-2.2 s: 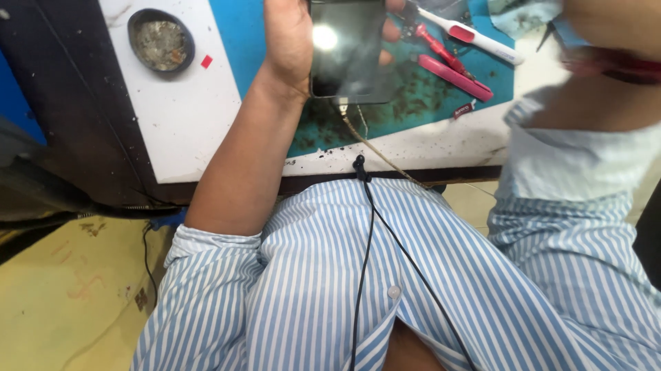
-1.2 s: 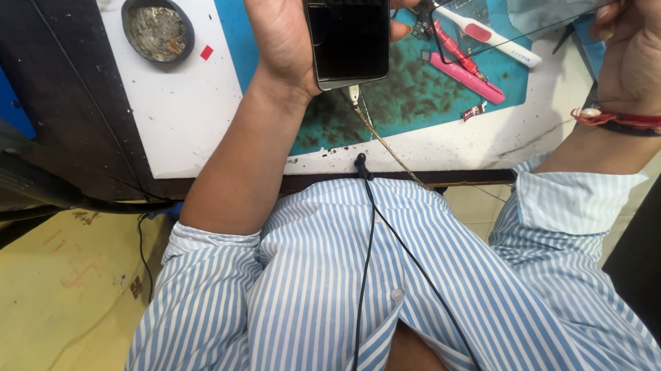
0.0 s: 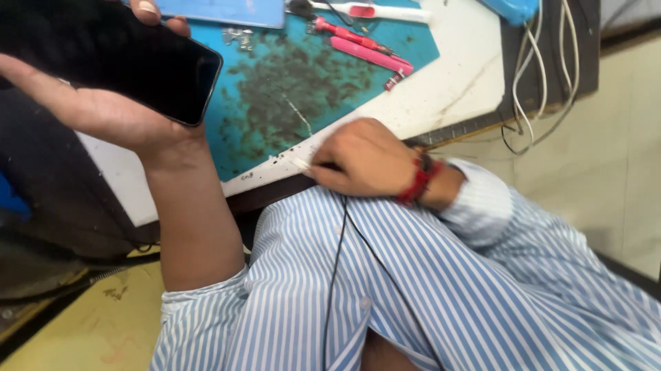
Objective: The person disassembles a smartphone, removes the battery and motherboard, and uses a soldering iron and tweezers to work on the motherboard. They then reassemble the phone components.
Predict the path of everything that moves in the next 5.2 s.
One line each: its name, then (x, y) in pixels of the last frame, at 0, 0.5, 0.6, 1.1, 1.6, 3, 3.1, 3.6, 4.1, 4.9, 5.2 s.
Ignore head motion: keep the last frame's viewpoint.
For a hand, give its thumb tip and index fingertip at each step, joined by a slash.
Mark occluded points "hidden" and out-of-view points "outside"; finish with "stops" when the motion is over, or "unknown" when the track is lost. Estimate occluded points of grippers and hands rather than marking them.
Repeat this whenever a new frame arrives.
black smartphone: (108, 54) (294, 90) (313, 78) (359, 58) (387, 28) (335, 64) (331, 60) (332, 64) (338, 63) (359, 65) (355, 64)
charging cable with white plug: (308, 169) (388, 188) (388, 188) (388, 188) hidden hidden hidden hidden hidden hidden hidden
left hand: (13, 63)/(116, 10) (205, 108)/(300, 44) (205, 103)/(293, 46) (227, 136)/(262, 92) (404, 158)/(399, 90) (340, 103)/(296, 21) (341, 100)/(295, 20) (343, 100)/(300, 20) (347, 101)/(303, 21) (344, 100)/(308, 30) (337, 101)/(306, 22)
right hand: (316, 172)/(320, 163) (359, 134)/(342, 128) (379, 121)/(364, 107) (403, 74)/(398, 56) (421, 52)/(426, 34) (333, 80)/(338, 74) (335, 83)/(339, 75) (332, 66)/(338, 54) (347, 74)/(350, 67) (404, 68)/(412, 61) (391, 70)/(402, 64)

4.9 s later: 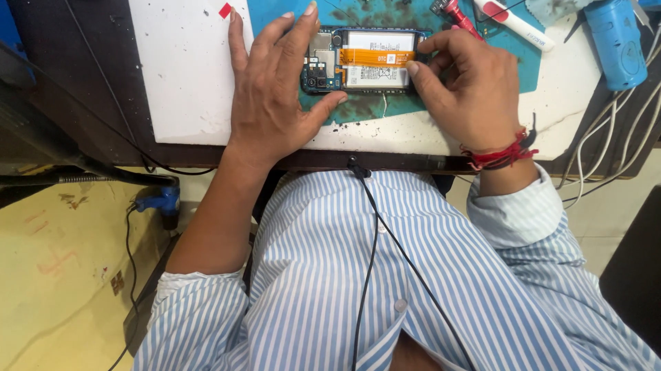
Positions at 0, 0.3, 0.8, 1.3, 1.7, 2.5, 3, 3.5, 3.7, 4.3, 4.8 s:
black smartphone: (366, 61) (361, 60) (361, 63) (365, 64) (367, 63) (363, 59) (360, 56) (352, 58) stops
pink utility knife: (469, 61) (469, 61) (469, 61) (469, 61) (469, 61) (479, 63) (479, 39) (493, 25) (486, 58) stops
red precision screwdriver: (462, 19) (462, 19) (462, 19) (462, 19) (462, 19) (462, 19) (462, 19) (462, 19) (462, 19) (473, 27) (387, 45)
phone motherboard: (323, 61) (320, 61) (321, 65) (323, 64) (323, 63) (317, 62) stops
left hand: (345, 99)/(306, 18) (337, 99)/(304, 10) (337, 99)/(315, 37) (338, 105)/(304, 11) (332, 100)/(308, 45) (331, 99)/(298, 56) (328, 97)/(297, 32) (327, 98)/(295, 31) (329, 96)/(300, 29) (330, 97)/(304, 32) (328, 96)/(297, 32)
right hand: (419, 65)/(428, 58) (403, 69)/(417, 63) (385, 84)/(399, 69) (390, 83)/(403, 70) (411, 98)/(421, 90) (480, 78)/(487, 53) (499, 61)/(497, 47) (514, 43)/(511, 20) (535, 33)/(550, 9) (478, 44)/(482, 28) (401, 47)/(429, 14)

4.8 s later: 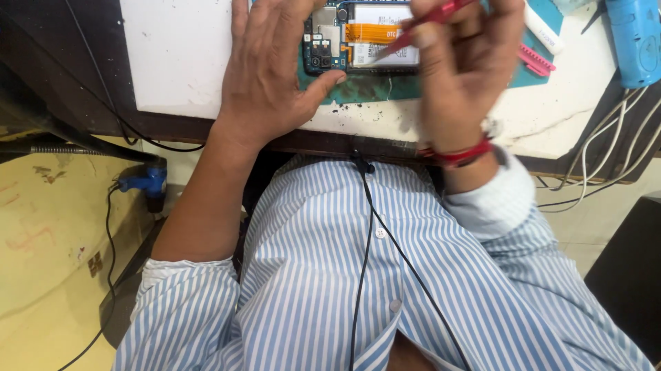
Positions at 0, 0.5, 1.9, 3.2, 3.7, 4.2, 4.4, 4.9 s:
red precision screwdriver: (423, 24) (374, 40) hidden (374, 15) (438, 28) (410, 68) (410, 68) (401, 70)
phone motherboard: (325, 38) (324, 39) (314, 39) (327, 33) (321, 43) (318, 41) (318, 43) (312, 46)
left hand: (338, 77)/(312, 2) (337, 76)/(314, 5) (336, 74)/outside (331, 57)/(325, 44) (334, 80)/outside (332, 78)/(302, 27) (332, 79)/(302, 25) (330, 84)/outside
right hand: (428, 27)/outside (370, 52)/(409, 7) (339, 57)/(323, 39) (414, 10)/outside (442, 37)/outside (380, 71)/(397, 36) (380, 73)/(395, 35) (379, 75)/(392, 42)

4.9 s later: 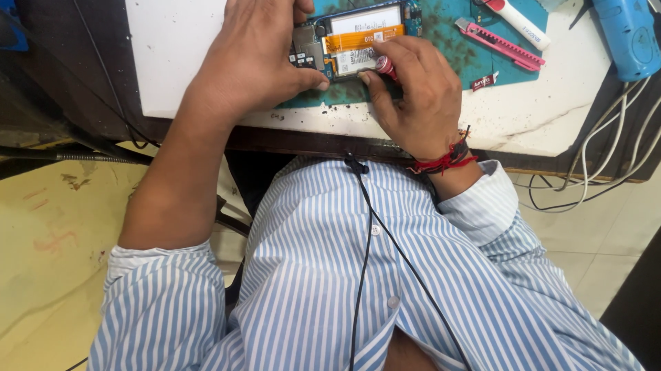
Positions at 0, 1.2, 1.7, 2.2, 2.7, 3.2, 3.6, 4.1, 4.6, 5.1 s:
black smartphone: (355, 41) (354, 38) (364, 34) (364, 1) (376, 9) stops
red precision screwdriver: (387, 68) (386, 77) (370, 69) (385, 24) (449, 41) (451, 81) (458, 92) (496, 70) (404, 113) (371, 107)
phone motherboard: (307, 49) (310, 44) (298, 34) (315, 57) (349, 78) (392, 71) (385, 67) (359, 55) (348, 77) (343, 74)
left hand: (324, 86)/(301, 7) (307, 40)/(295, 26) (313, 73)/(314, 67) (329, 108)/(330, 108) (348, 128)/(352, 130) (330, 91)/(335, 70) (360, 85)/(352, 107) (352, 73)/(344, 96) (354, 116)/(336, 42) (351, 115)/(335, 33)
right hand: (369, 75)/(379, 43) (367, 72)/(371, 54) (355, 73)/(366, 53) (379, 29)/(388, 11) (419, 53)/(398, 52) (392, 96)/(396, 106) (419, 84)/(397, 99) (456, 55)/(441, 55) (396, 95)/(394, 79) (373, 86)/(356, 72)

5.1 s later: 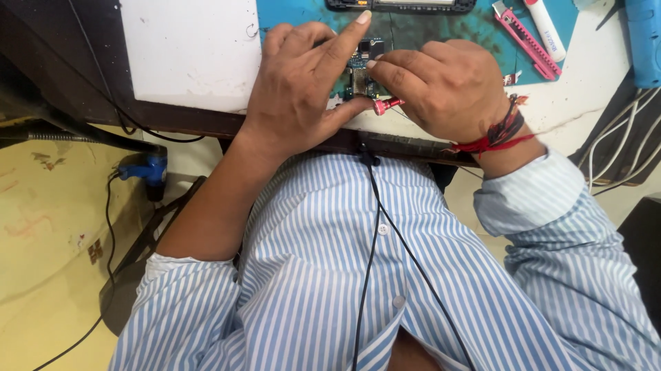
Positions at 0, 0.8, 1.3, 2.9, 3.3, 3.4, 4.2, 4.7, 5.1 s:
red precision screwdriver: (390, 104) (443, 60) (398, 112) (472, 32) stops
phone motherboard: (362, 68) (360, 67) (362, 64) (364, 56) (370, 54) stops
blue-handled blade tool: hidden hidden hidden hidden hidden hidden (606, 57) (399, 120) (397, 119)
left hand: (367, 111)/(357, 23) (369, 108)/(350, 17) (368, 107)/(353, 17) (365, 94)/(349, 16) (367, 92)/(350, 7) (367, 92)/(359, 6) (373, 94)/(360, 23) (395, 119)/(413, 98) (394, 122)/(413, 99)
right hand: (394, 82)/(377, 67) (441, 45)/(434, 17) (386, 101)/(378, 74) (483, 59)/(495, 53) unknown

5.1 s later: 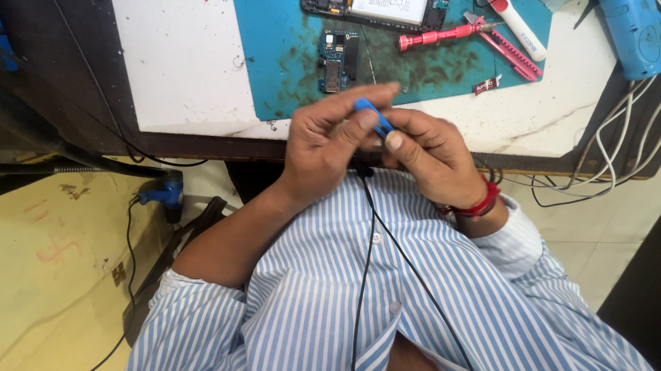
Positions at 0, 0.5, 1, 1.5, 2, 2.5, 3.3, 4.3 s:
phone motherboard: (338, 60) (338, 60) (338, 60) (330, 55) stops
blue-handled blade tool: (373, 117) (381, 118) (405, 79) (417, 75) (408, 75) stops
left hand: (367, 119)/(383, 97) (378, 126)/(392, 127) (344, 109)/(326, 33) (335, 99)/(334, 48) (335, 95)/(332, 46) stops
right hand: (393, 138)/(379, 119) (396, 132)/(390, 134) (404, 95)/(399, 63) (371, 84)/(371, 70) (364, 84)/(362, 76) (365, 83)/(362, 74) (365, 82)/(363, 73) (362, 78)/(360, 71)

